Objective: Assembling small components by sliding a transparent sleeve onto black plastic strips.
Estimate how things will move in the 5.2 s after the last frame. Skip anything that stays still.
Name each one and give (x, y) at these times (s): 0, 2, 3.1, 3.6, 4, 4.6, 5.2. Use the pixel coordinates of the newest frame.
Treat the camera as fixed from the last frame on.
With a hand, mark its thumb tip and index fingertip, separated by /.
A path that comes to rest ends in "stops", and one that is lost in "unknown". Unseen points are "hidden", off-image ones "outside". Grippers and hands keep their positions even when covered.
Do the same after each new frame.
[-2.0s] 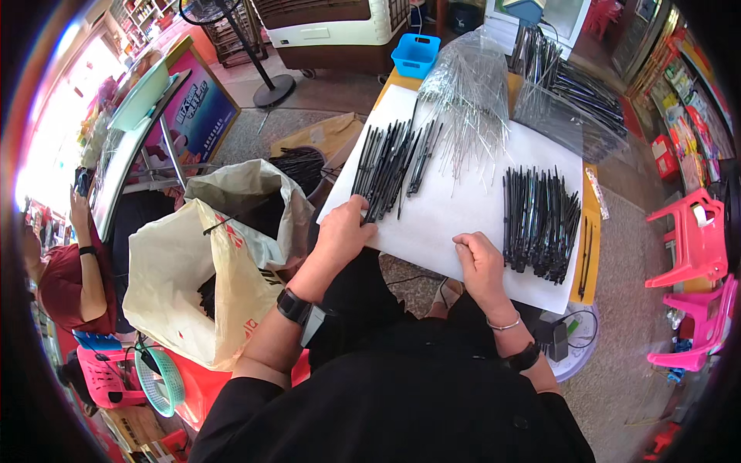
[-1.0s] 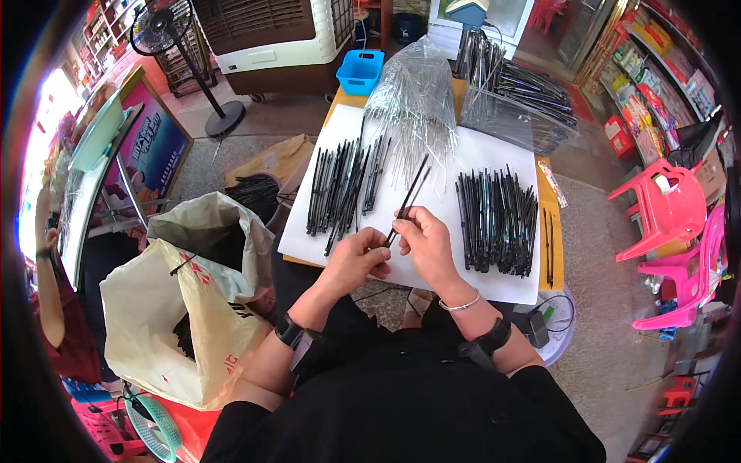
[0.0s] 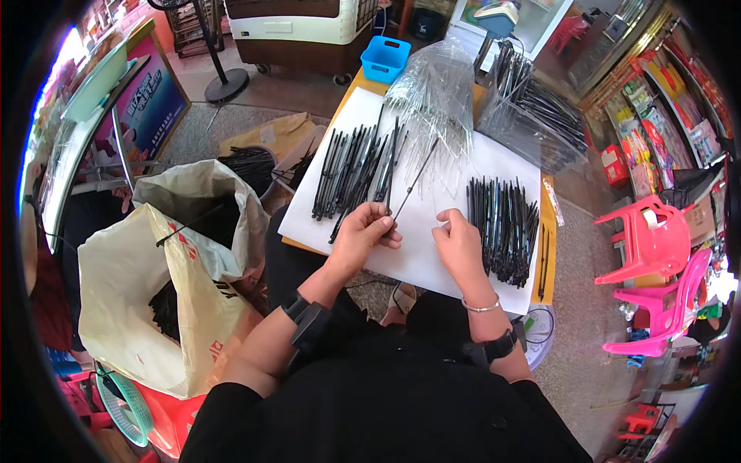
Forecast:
black hinged plastic strip: (402, 192) (423, 225) (413, 236) (413, 235) (414, 231) (414, 224) (469, 220)
thin clear wire-like sleeve: (437, 204) (444, 211) (444, 219) (452, 216) (445, 212) (438, 203) hidden
left hand: (388, 219)/(389, 215) (397, 242)/(404, 232) (404, 238)/(407, 239) (410, 242)/(412, 239) (414, 240)/(415, 236) (417, 234)/(417, 232) (425, 245)/(429, 236)
right hand: (439, 230)/(442, 224) (437, 214)/(433, 212) (430, 225)/(424, 225) (444, 223)/(433, 219) (435, 224)/(426, 223) (427, 219)/(428, 205) (470, 215)/(478, 207)

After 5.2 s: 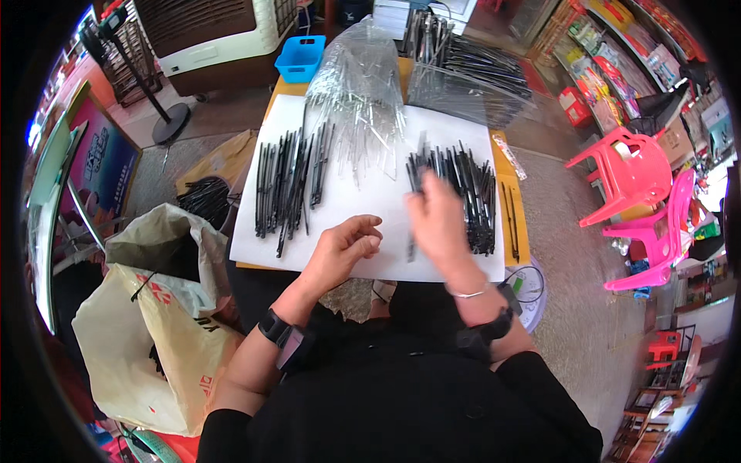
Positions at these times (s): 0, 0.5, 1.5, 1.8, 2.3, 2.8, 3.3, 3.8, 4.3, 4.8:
black hinged plastic strip: (417, 199) (474, 176) hidden hidden hidden hidden hidden hidden hidden hidden
black hinged plastic strip: hidden hidden (347, 200) (348, 198) (327, 190) (329, 191) (342, 179) (344, 186) (359, 198) (368, 202)
thin clear wire-like sleeve: hidden hidden hidden hidden hidden (384, 204) (402, 211) (409, 179) (392, 196) (384, 205)
left hand: (375, 236)/(379, 225) (290, 234)/(280, 230) (332, 239)/(343, 241) (338, 237)/(342, 237) (338, 230)/(335, 226) (335, 231)/(331, 225) (351, 230)/(349, 225) (349, 232)/(345, 223) (352, 236)/(352, 225) (352, 243)/(354, 224)
right hand: (415, 194)/(423, 183) (463, 185)/(475, 172) (340, 220)/(336, 211) (342, 214)/(341, 203) (386, 171)/(389, 168) (393, 233)/(390, 226) (415, 218)/(408, 215) (396, 192)/(389, 190) (390, 196)/(381, 195) (383, 202)/(375, 199)

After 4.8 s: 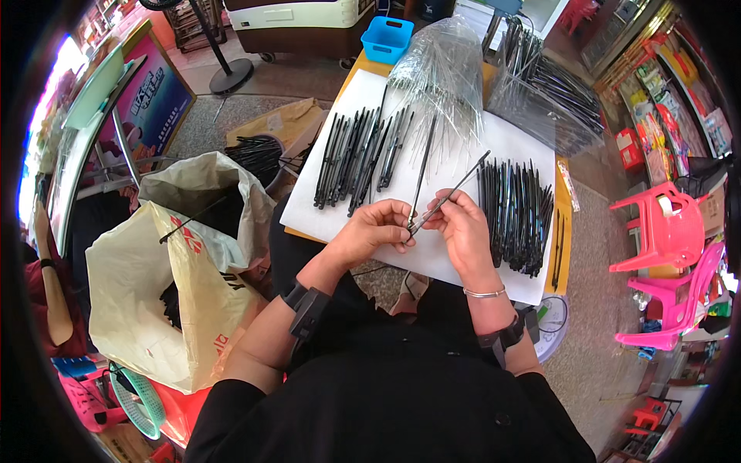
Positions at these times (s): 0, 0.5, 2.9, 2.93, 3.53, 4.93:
black hinged plastic strip: (431, 197) (432, 205) (414, 205) (414, 205) (425, 201) hidden
thin clear wire-like sleeve: (446, 204) (441, 209) (446, 186) (446, 186) (451, 174) hidden
left hand: (406, 234)/(412, 216) (409, 233)/(412, 223) (424, 214)/(426, 208) (424, 213)/(426, 208) (430, 208)/(433, 207) (355, 206)/(350, 194)
right hand: (446, 200)/(439, 196) (444, 199)/(438, 195) (440, 200)/(433, 194) (439, 200)/(433, 194) (441, 193)/(437, 183) (429, 212)/(433, 206)

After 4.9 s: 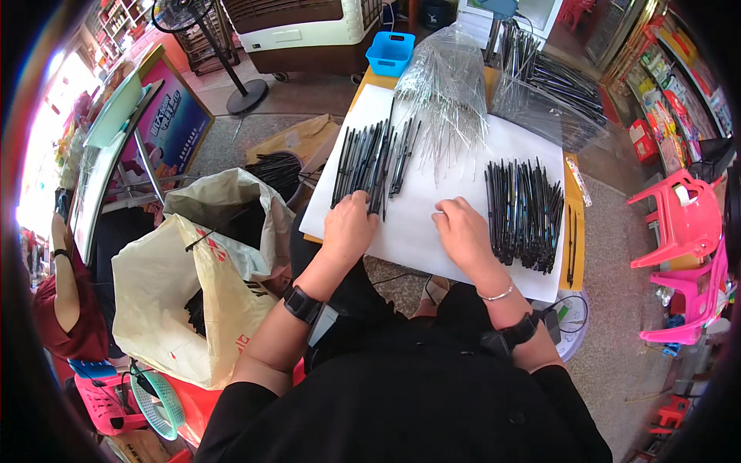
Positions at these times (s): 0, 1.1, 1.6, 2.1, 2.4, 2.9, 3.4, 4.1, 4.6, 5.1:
black hinged plastic strip: hidden (369, 189) (393, 196) (408, 171) (406, 168) (409, 173) (414, 171) (440, 190) (443, 197) (453, 213)
thin clear wire-like sleeve: hidden hidden hidden hidden hidden (476, 175) (474, 155) (477, 187) (461, 201) (453, 213)
black hinged plastic strip: hidden (399, 197) (384, 194) stops
left hand: (370, 213)/(365, 202) (338, 209)/(333, 202) (368, 201)/(366, 197) (403, 210)/(404, 209) (403, 210)/(402, 208) (406, 213)/(405, 208) (409, 210)/(409, 204) (429, 233)/(429, 221) (426, 236)/(428, 219) (428, 246)/(436, 227)
right hand: (440, 215)/(443, 210) (407, 224)/(411, 204) (403, 209)/(407, 190) (437, 180)/(437, 183) (445, 179)/(452, 181) (495, 187)/(501, 189) (488, 149)/(487, 150) (471, 193)/(471, 191) (463, 201)/(462, 198) (455, 203)/(453, 200)

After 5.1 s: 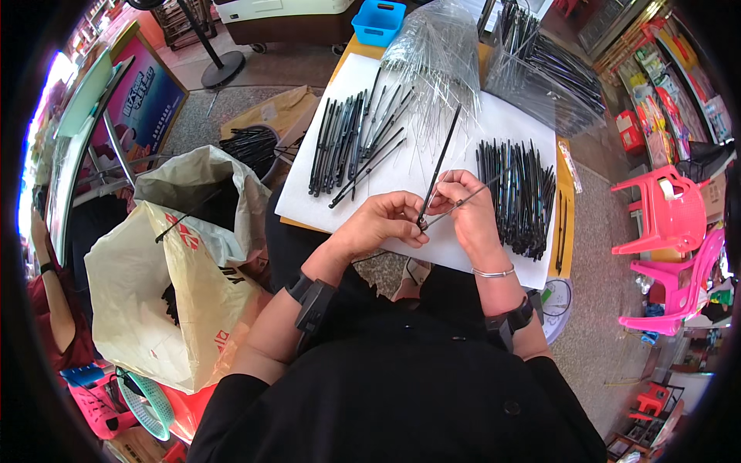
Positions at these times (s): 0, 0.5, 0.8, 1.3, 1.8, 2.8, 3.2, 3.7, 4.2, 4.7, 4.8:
black hinged plastic strip: (443, 194) (436, 188) (445, 184) (442, 191) (437, 195) (444, 173) (537, 170) hidden hidden hidden hidden
thin clear wire-like sleeve: (442, 194) (461, 185) (464, 186) (474, 177) (466, 172) (460, 154) hidden hidden hidden hidden hidden
black hinged plastic strip: (368, 172) (368, 172) (368, 172) (368, 172) (368, 172) (368, 172) (368, 172) (368, 168) (401, 162) (373, 152) (371, 148)
left hand: (416, 230)/(424, 210) (420, 212)/(412, 208) (428, 222)/(424, 218) (425, 224)/(418, 222) (437, 210)/(431, 207) (437, 205)/(439, 204) (416, 201)/(414, 191) (344, 203)/(338, 194) (387, 217)/(384, 213) (377, 191)/(375, 188) (378, 191)/(375, 186)
right hand: (445, 184)/(444, 180) (458, 188)/(455, 184) (455, 190)/(450, 184) (463, 186)/(451, 184) (453, 192)/(446, 190) (448, 180)/(451, 167) (529, 177)/(533, 179) (510, 177)/(519, 166) (391, 188)/(387, 186) (415, 159)/(413, 155) (423, 160)/(419, 156)

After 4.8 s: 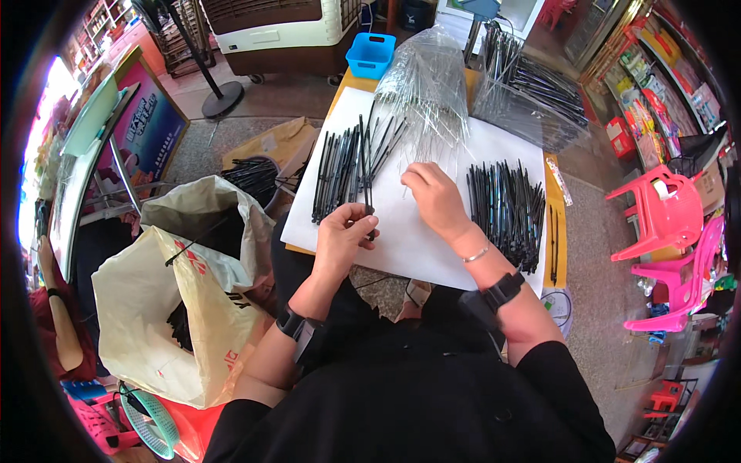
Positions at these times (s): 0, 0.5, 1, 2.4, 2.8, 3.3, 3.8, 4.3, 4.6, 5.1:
black hinged plastic strip: (367, 177) (406, 178) (431, 198) (432, 210) (437, 218) (433, 219) (428, 217) (431, 221) stops
thin clear wire-like sleeve: (409, 179) (464, 176) (469, 191) (447, 211) (435, 220) (430, 217) stops
left hand: (375, 217)/(373, 212) (402, 222)/(400, 217) (416, 238)/(418, 227) (410, 245)/(416, 226) stops
right hand: (416, 186)/(412, 182) (461, 180)/(459, 177) (460, 200)/(454, 196) (447, 211)/(442, 205) (440, 209)/(435, 205) (441, 206)/(436, 202) (438, 204)/(433, 200) stops

